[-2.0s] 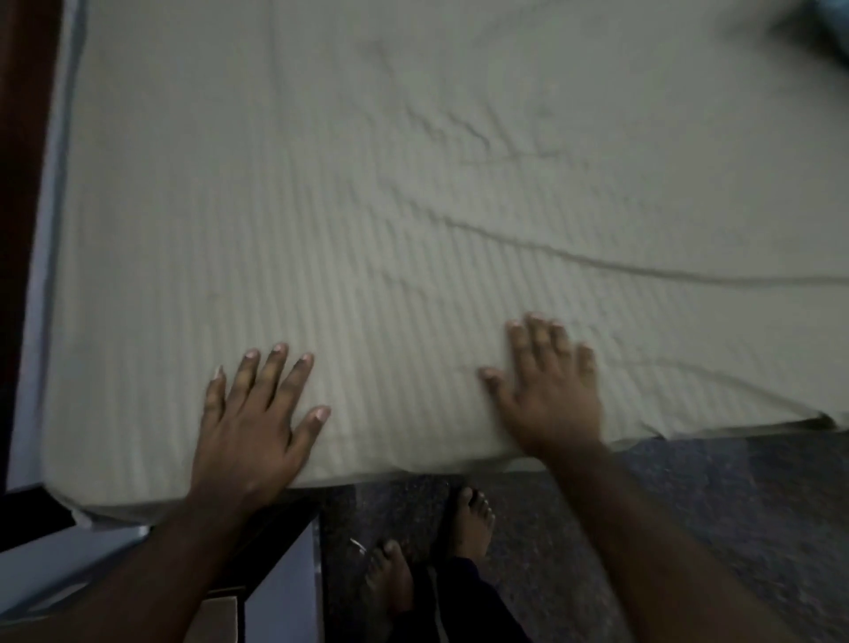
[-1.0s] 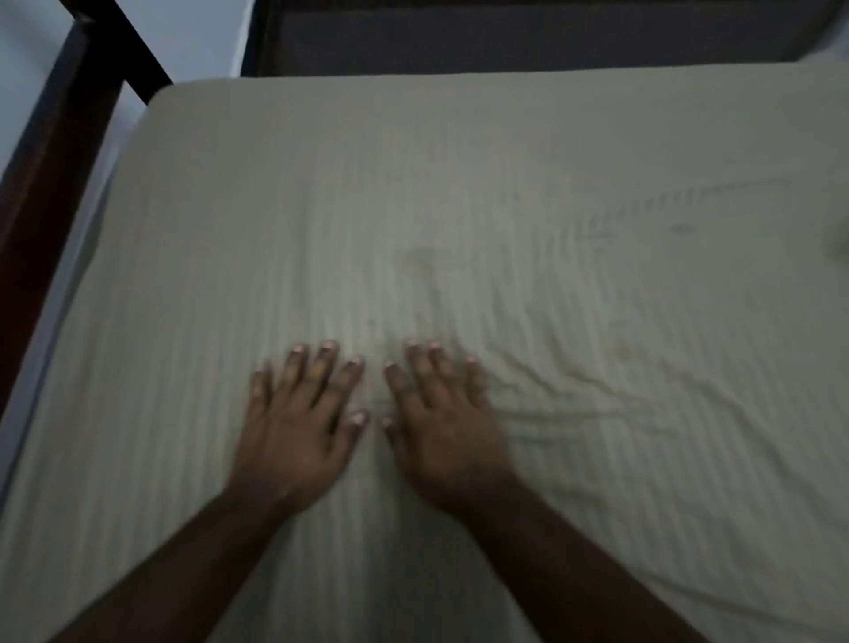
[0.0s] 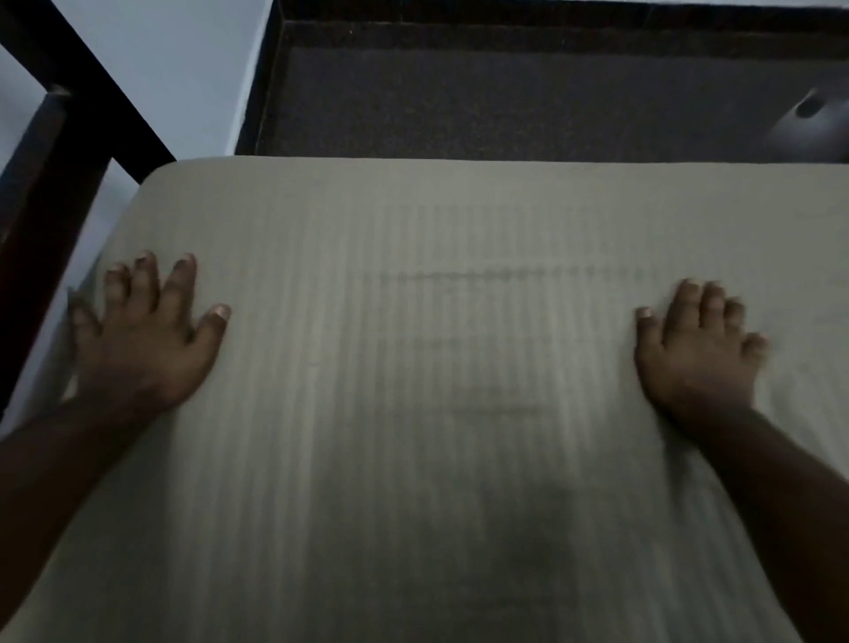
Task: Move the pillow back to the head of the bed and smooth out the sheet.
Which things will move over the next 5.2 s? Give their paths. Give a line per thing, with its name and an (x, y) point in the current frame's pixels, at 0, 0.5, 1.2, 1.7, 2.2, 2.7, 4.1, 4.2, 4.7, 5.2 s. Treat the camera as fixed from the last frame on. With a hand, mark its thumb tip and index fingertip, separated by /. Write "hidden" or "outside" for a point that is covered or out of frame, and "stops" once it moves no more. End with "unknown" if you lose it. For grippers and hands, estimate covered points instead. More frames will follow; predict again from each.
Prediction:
left hand: (218, 309)/(181, 264) (362, 340)/(342, 294) (760, 633)/(716, 536) outside outside outside outside outside outside outside
right hand: (646, 310)/(690, 293) (769, 392)/(803, 366) outside outside outside outside outside outside outside outside

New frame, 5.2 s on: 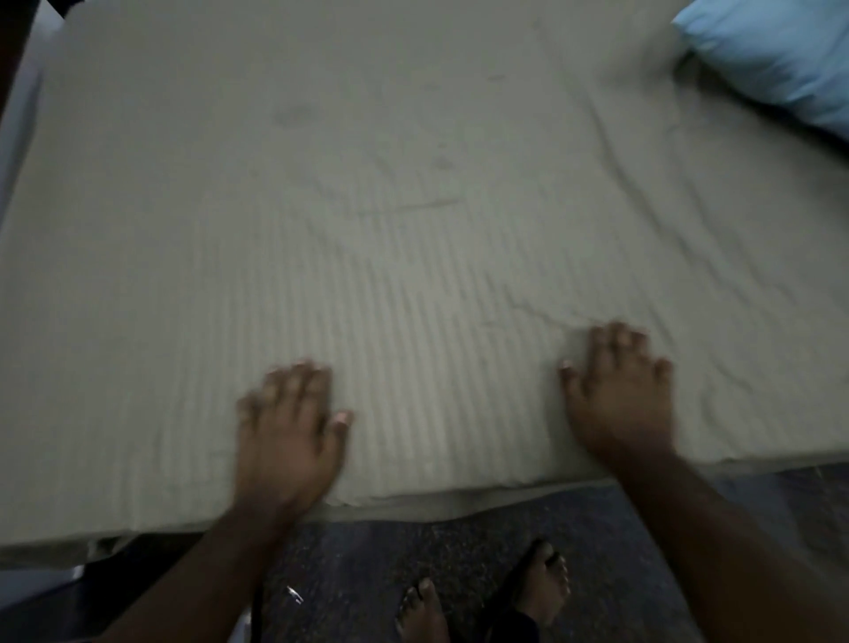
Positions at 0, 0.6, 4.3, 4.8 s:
light blue pillow: (783, 53) (783, 53) outside outside
left hand: (341, 415)/(321, 377) (390, 355)/(361, 324) outside outside
right hand: (569, 364)/(605, 339) (548, 341)/(568, 310) outside outside

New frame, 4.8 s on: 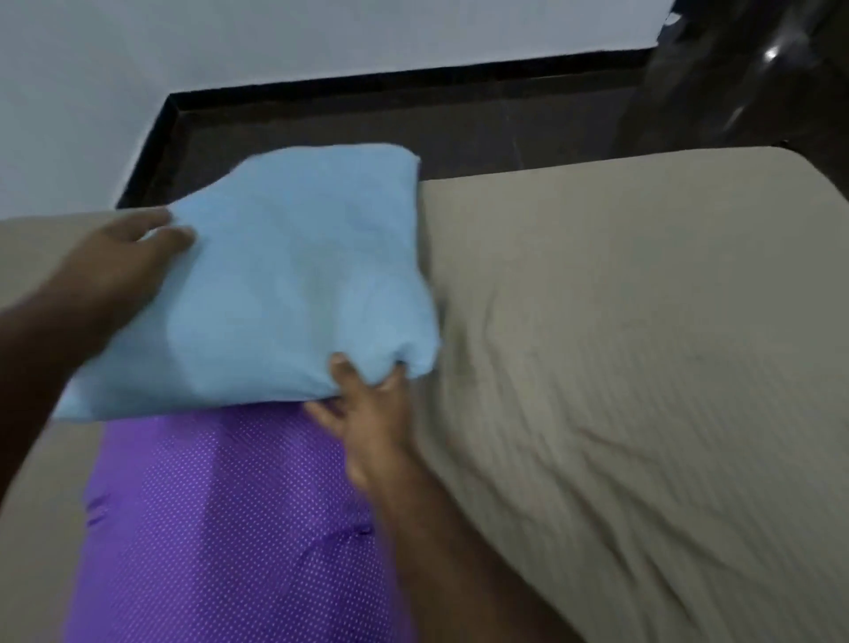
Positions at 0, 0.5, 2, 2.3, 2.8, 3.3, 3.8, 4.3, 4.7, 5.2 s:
light blue pillow: (272, 278) (312, 298) (401, 307) stops
left hand: (212, 243)/(201, 239) (379, 430)/(379, 371) (588, 590)/(553, 537) (579, 518)/(536, 477) (474, 436)/(435, 413) (545, 392)/(512, 364) (449, 349)/(421, 329) (492, 333)/(470, 308) (619, 367)/(591, 335) (739, 441)/(706, 401)
right hand: (329, 362)/(355, 337) (473, 536)/(481, 504) (611, 623)/(596, 567) (760, 516)/(797, 495) (725, 426)/(757, 408) (611, 354)/(627, 329) (565, 311)/(577, 285) (565, 293)/(572, 265) (759, 307)/(783, 291) outside

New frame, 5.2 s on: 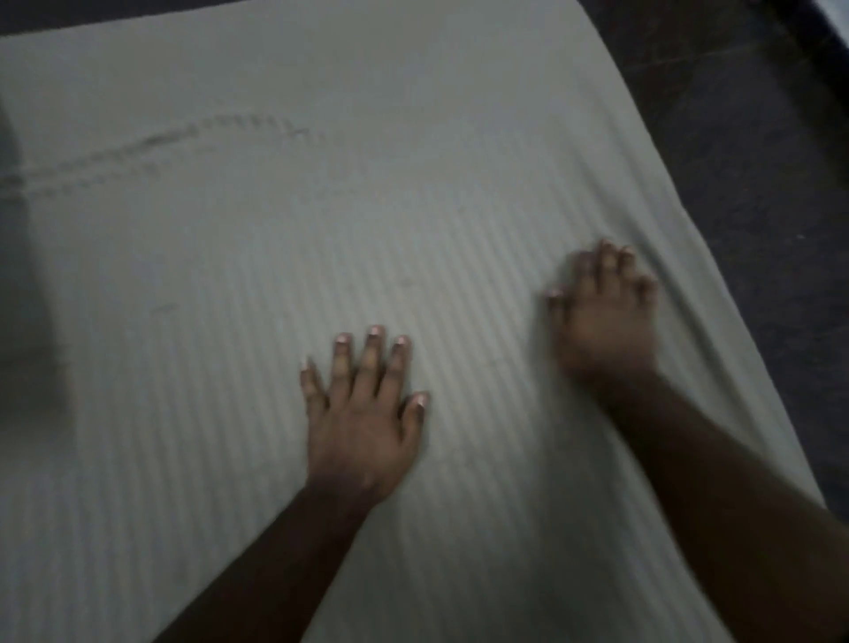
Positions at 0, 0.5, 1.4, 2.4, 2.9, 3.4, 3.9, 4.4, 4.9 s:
left hand: (418, 398)/(396, 347) (537, 555)/(507, 482) (709, 558)/(640, 490) (690, 246)/(625, 235) (609, 231)/(546, 253) (520, 236)/(464, 256) (454, 187)/(413, 236) (531, 10)/(490, 39) (445, 82)/(431, 139)
right hand: (555, 289)/(589, 253) (682, 438)/(716, 394) (827, 507)/(815, 438) (681, 173)/(651, 144) (594, 102)/(574, 71) (482, 52)/(465, 18) (436, 70)/(400, 44) outside (381, 61)/(331, 64)

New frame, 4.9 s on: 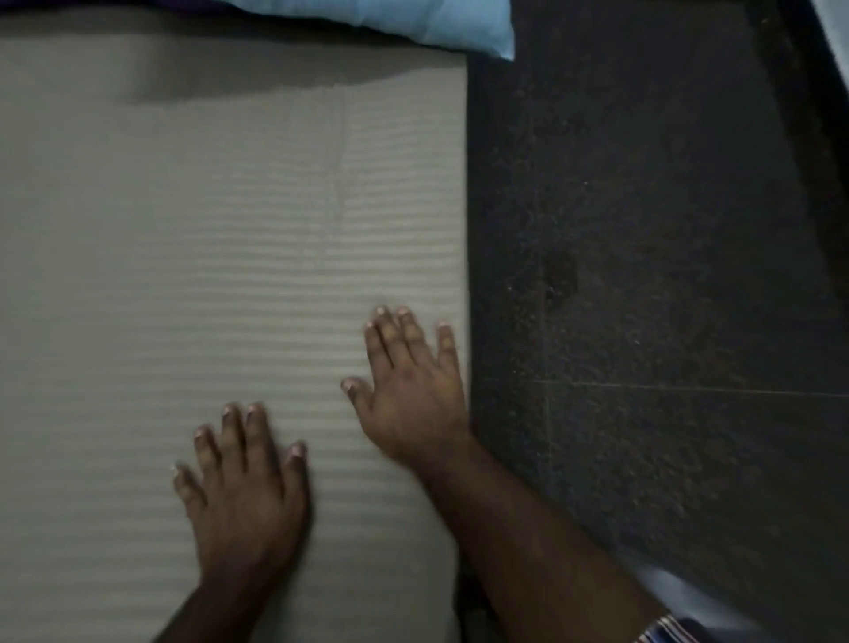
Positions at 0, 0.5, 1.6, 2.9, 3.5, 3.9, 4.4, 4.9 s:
light blue pillow: (405, 19) (405, 19) (405, 19) (250, 41) (94, 516) (229, 432) stops
purple dotted pillow: (146, 5) (146, 5) (146, 5) (146, 5) (146, 5) (146, 5) outside outside
left hand: (298, 454)/(259, 419) (491, 346)/(445, 311) (380, 259)/(371, 242) outside (46, 428)/outside (166, 67)/(126, 85) outside outside
right hand: (353, 383)/(377, 330) (484, 306)/(499, 260) (311, 195)/(313, 163) outside (168, 288)/(158, 306) outside outside outside

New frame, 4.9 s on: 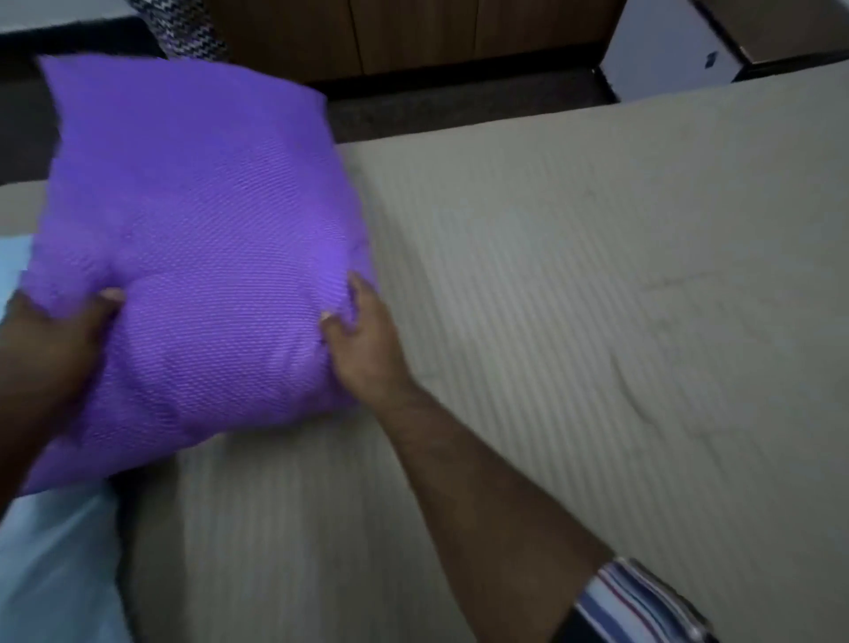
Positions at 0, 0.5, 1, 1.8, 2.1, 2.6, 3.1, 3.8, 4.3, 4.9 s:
purple dotted pillow: (199, 259) (323, 408) stops
left hand: (94, 285)/(74, 295) (412, 525)/(394, 476) (684, 365)/(652, 323) (572, 533)/(526, 493) outside/(507, 620) outside outside/(538, 630) (443, 615)/(398, 564) (382, 612)/(346, 568) outside
right hand: (327, 317)/(352, 282) (576, 471)/(594, 442) (752, 325)/(752, 281) (624, 400)/(612, 351) outside/(610, 628) outside/(513, 626) outside/(658, 573) (505, 451)/(495, 391) (469, 548)/(449, 486) outside/(341, 635)

